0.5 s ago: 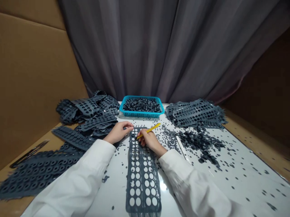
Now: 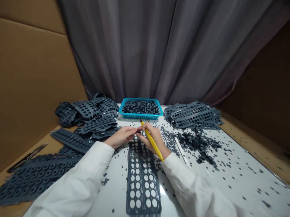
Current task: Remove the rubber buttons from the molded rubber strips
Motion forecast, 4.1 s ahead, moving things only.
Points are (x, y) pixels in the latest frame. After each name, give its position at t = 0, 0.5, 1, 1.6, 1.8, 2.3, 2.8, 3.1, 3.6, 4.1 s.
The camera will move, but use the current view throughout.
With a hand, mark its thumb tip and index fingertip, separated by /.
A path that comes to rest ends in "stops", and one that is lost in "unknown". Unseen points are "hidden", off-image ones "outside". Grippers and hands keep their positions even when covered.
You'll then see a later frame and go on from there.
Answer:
yellow craft knife: (152, 141) (202, 142) (151, 129) (146, 129) (146, 129) (147, 130) (147, 129) (147, 129) (146, 131) (170, 131)
gray rubber strip with empty holes: (143, 172) (142, 169) (143, 170) (142, 170) (142, 170) (142, 171) (142, 171) (143, 171) (144, 164) (144, 164)
left hand: (137, 127)/(140, 134) (132, 138)/(134, 137) (132, 139)/(133, 138) (133, 139)/(134, 138) (133, 138)/(134, 139) (132, 139)/(133, 138) (132, 138)/(133, 138) (133, 136)/(133, 139) (132, 127)/(132, 128) (136, 119)/(139, 124)
right hand: (139, 133)/(144, 132) (189, 135)/(196, 135) (142, 127)/(138, 132) (138, 130)/(138, 136) (139, 130)/(138, 136) (140, 129)/(138, 136) (140, 130)/(138, 136) (140, 130)/(139, 136) (139, 130)/(139, 137) (151, 115)/(152, 120)

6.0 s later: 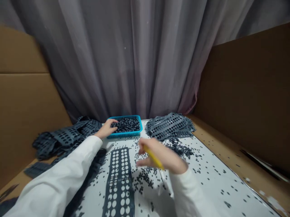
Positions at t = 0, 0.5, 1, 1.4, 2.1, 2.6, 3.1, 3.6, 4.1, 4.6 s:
yellow craft knife: (153, 157) (179, 131) (196, 113) (198, 133) (188, 147) (209, 147) (194, 159) (177, 172) (129, 205) (112, 206)
gray rubber strip with empty holes: (120, 181) (120, 180) (162, 124) (169, 126) (169, 126) (169, 126) (169, 126) hidden hidden hidden
gray rubber strip with buttons: (42, 171) (42, 171) (42, 171) (42, 171) (42, 171) (42, 171) (42, 171) (41, 181) (23, 202) (72, 171)
heap of loose dark rubber buttons: (179, 149) (179, 149) (179, 149) (179, 149) (172, 155) (173, 158) stops
left hand: (118, 128)/(119, 124) (114, 160)/(117, 155) (142, 118)/(141, 120) (157, 147)/(158, 139) (164, 145)/(164, 138) (154, 165)/(151, 168) (99, 167)/(97, 163) (78, 173)/(79, 174) (38, 136)/(47, 135) (49, 116)/(47, 123)

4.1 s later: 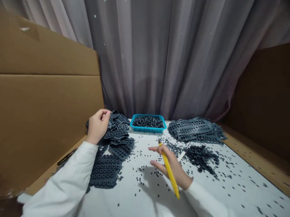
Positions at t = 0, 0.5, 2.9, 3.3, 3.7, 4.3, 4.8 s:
yellow craft knife: (169, 170) (157, 167) (195, 207) (169, 147) (172, 149) stops
gray rubber strip with buttons: (101, 151) (134, 136) (152, 174) (153, 170) stops
thin white stick tool: (180, 157) (180, 157) (180, 157) (180, 157) (177, 167) (189, 147) (187, 140)
left hand: (110, 113)/(110, 114) (119, 101)/(119, 105) (157, 141)/(158, 139) (161, 199)/(159, 184) (163, 210)/(162, 195) (158, 191)/(160, 197) (158, 180)/(159, 178)
right hand: (153, 161)/(161, 157) (145, 158)/(155, 151) (181, 192)/(183, 193) (177, 146)/(177, 144) (181, 161)/(177, 162) (182, 145)/(182, 148) (176, 143)/(183, 149)

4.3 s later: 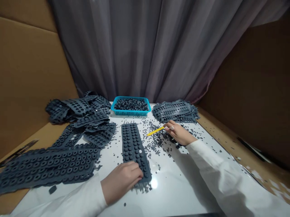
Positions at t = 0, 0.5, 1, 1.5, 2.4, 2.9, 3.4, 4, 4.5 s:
thin white stick tool: (171, 128) (169, 121) (164, 136) (169, 163) (162, 162) (160, 153) (157, 153) (154, 146) (153, 138)
left hand: (140, 175)/(141, 180) (140, 165)/(141, 162) (141, 179)/(144, 173) (142, 181)/(146, 171) stops
right hand: (166, 127)/(165, 130) (160, 125)/(166, 130) (153, 147)/(153, 146) (153, 171)/(152, 171) (148, 165)/(146, 166) (146, 158)/(147, 159) (146, 151)/(146, 154) (142, 150)/(143, 151) (143, 141)/(143, 143)

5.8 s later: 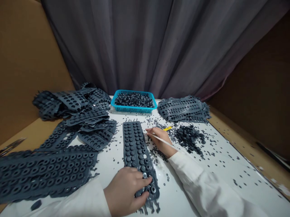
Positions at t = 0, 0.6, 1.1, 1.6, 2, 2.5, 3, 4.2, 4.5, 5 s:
thin white stick tool: (163, 141) (161, 142) (162, 138) (160, 134) (158, 135) (155, 129) (156, 126) (151, 120) (150, 124) (151, 123)
right hand: (148, 135)/(148, 138) (145, 134)/(145, 137) (142, 137)/(144, 139) (142, 133)/(144, 134) (142, 130)/(143, 132) (140, 130)/(142, 132) (141, 125)/(142, 127) (140, 120)/(141, 121) (136, 125)/(137, 126) (138, 122)/(139, 123)

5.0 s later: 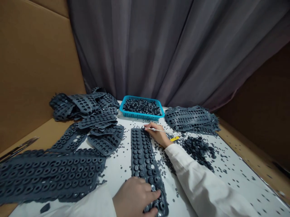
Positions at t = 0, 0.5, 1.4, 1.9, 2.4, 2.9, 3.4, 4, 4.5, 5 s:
thin white stick tool: (159, 131) (161, 133) (165, 136) (166, 144) (168, 148) (168, 146) (169, 152) (170, 156) (171, 154) (172, 161)
right hand: (146, 129)/(147, 130) (147, 128)/(147, 130) (149, 132)/(150, 134) (147, 138)/(148, 140) (148, 147)/(149, 147) (150, 142)/(151, 143) (149, 149)/(150, 151) (149, 151)/(149, 153) (150, 148)/(150, 150) (150, 153)/(149, 155)

